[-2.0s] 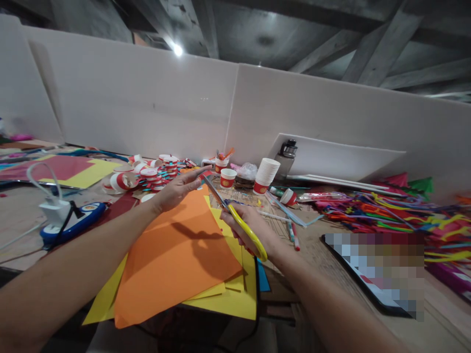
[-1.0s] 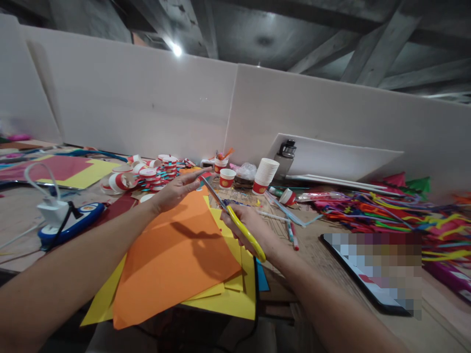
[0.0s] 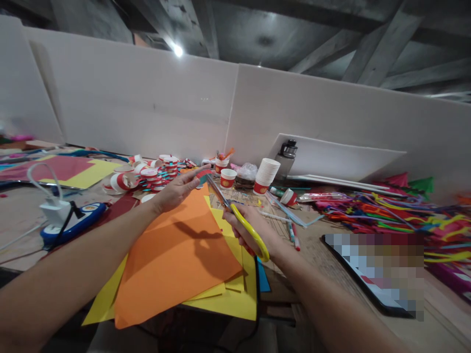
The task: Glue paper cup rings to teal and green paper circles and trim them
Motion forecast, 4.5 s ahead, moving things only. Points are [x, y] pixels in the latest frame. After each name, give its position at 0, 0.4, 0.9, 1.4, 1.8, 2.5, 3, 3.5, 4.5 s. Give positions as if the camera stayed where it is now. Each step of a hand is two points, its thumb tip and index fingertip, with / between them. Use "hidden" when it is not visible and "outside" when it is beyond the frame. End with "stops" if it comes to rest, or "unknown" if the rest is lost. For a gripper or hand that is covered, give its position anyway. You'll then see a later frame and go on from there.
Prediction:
left hand: [201, 180]/[210, 164] [202, 182]/[211, 166] [203, 183]/[212, 166] [204, 184]/[213, 168] stops

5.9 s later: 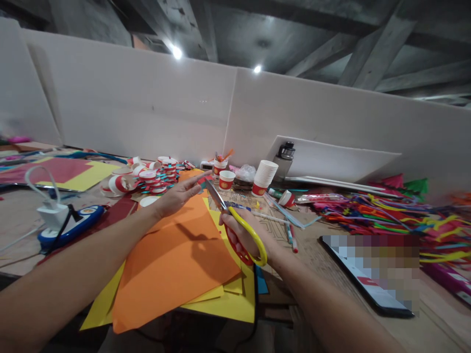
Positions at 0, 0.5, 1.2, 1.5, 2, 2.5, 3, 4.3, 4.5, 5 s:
scissors with yellow and red handles: [230, 213] [230, 213] [238, 206] [234, 202] [232, 202] [232, 202] [232, 203] [233, 208] [235, 206] [239, 199]
paper cup ring with teal circle: [202, 182] [202, 182] [200, 189] [200, 188] [195, 185] [194, 187] [196, 190] [197, 196] [198, 194] [213, 204]
left hand: [203, 187]/[213, 172] [203, 187]/[214, 175] [201, 186]/[206, 185] [203, 186]/[207, 188] [199, 181]/[200, 181] [199, 184]/[201, 184] [201, 187]/[202, 189] [203, 190]/[205, 195] [202, 189]/[205, 191] [211, 203]/[220, 201]
right hand: [225, 217]/[226, 226] [224, 217]/[228, 227] [234, 211]/[230, 207] [238, 209]/[234, 194] [238, 210]/[233, 194] [238, 211]/[233, 195] [240, 211]/[233, 195] [243, 214]/[234, 205] [240, 213]/[234, 206] [221, 206]/[226, 195]

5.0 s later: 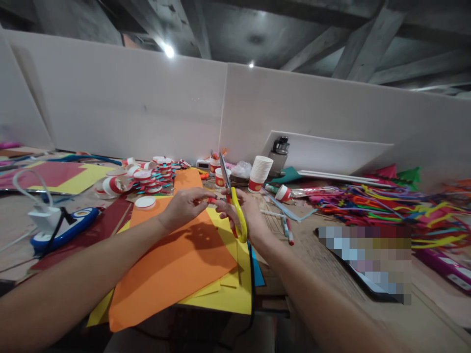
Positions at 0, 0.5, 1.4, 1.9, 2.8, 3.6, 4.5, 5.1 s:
scissors with yellow and red handles: [233, 194] [232, 195] [223, 205] [226, 203] [235, 197] [238, 200] [209, 234] [209, 232]
paper cup ring with teal circle: [208, 200] [208, 200] [196, 188] [194, 187] [212, 206] [195, 178] [162, 156] [133, 138]
left hand: [206, 200]/[215, 198] [205, 202]/[216, 199] [199, 181]/[200, 180] [199, 185]/[198, 184] [215, 204]/[220, 200] [187, 170]/[200, 169] [145, 143]/[167, 145] [118, 131]/[133, 122]
right hand: [215, 201]/[221, 191] [216, 205]/[221, 192] [210, 217]/[211, 207] [218, 208]/[218, 212] [220, 208]/[227, 194] [224, 200]/[227, 203] [190, 221]/[193, 216] [135, 209]/[155, 194]

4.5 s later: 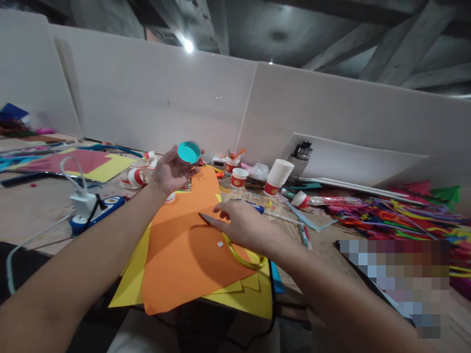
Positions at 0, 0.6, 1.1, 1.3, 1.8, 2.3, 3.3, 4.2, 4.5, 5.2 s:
scissors with yellow and red handles: [228, 235] [229, 233] [229, 231] [229, 231] [229, 231] [229, 231] [229, 231] [226, 230] [226, 231] [282, 229]
paper cup ring with teal circle: [188, 154] [163, 134] [177, 142] [176, 144] [90, 99] [225, 168] [184, 149] [187, 156] [190, 158] [219, 194]
white paper cup base: [170, 197] [164, 196] [193, 185] [197, 190] [196, 203] stops
large orange paper sheet: [193, 251] [193, 251] [193, 251] [193, 251] [193, 251] [192, 254] [194, 236] [191, 251] stops
stack of yellow paper sheets: [243, 289] [243, 289] [243, 289] [243, 289] [243, 289] [239, 297] [243, 270] [241, 292] stops
left hand: [176, 140]/[194, 144] [154, 128]/[166, 120] [163, 132]/[184, 137] [157, 128]/[180, 135] [48, 101]/[99, 67] [236, 180]/[237, 160] [177, 140]/[185, 147] [179, 148]/[190, 149] [185, 158]/[191, 148] [220, 201]/[221, 189]
right hand: [212, 220]/[214, 216] [157, 202]/[175, 189] [195, 190]/[197, 179] [195, 197]/[200, 187] [139, 231]/[140, 206] [139, 254]/[135, 239] [164, 280]/[164, 268] [224, 248]/[225, 236] [238, 244]/[225, 229] [287, 239]/[280, 226]

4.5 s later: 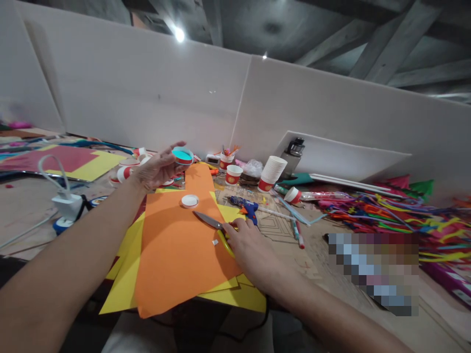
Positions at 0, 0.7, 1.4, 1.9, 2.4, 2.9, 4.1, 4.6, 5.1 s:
scissors with yellow and red handles: [221, 228] [275, 224] [284, 234] stops
paper cup ring with teal circle: [183, 156] [213, 192] [213, 206] [206, 204] [207, 193] [192, 164] [167, 149] [165, 149] [171, 155]
white paper cup base: [190, 201] [190, 201] [191, 200] [191, 184] [203, 185] [181, 161] [155, 148] [152, 147] [161, 150]
large orange paper sheet: [184, 251] [184, 251] [184, 251] [184, 251] [184, 251] [184, 251] [184, 242] [171, 245] [171, 245]
left hand: [177, 156]/[184, 145] [214, 198]/[215, 186] [189, 211]/[198, 194] [195, 193]/[197, 184] [210, 187]/[209, 187] [190, 164]/[187, 159] [168, 152]/[160, 145] [167, 150]/[159, 145] [170, 150]/[166, 147]
right hand: [232, 240]/[219, 226] [280, 235]/[273, 222] [225, 212]/[226, 197] [211, 210]/[209, 211] [213, 201]/[210, 203] [176, 280]/[178, 218] [175, 191]/[177, 197] unknown

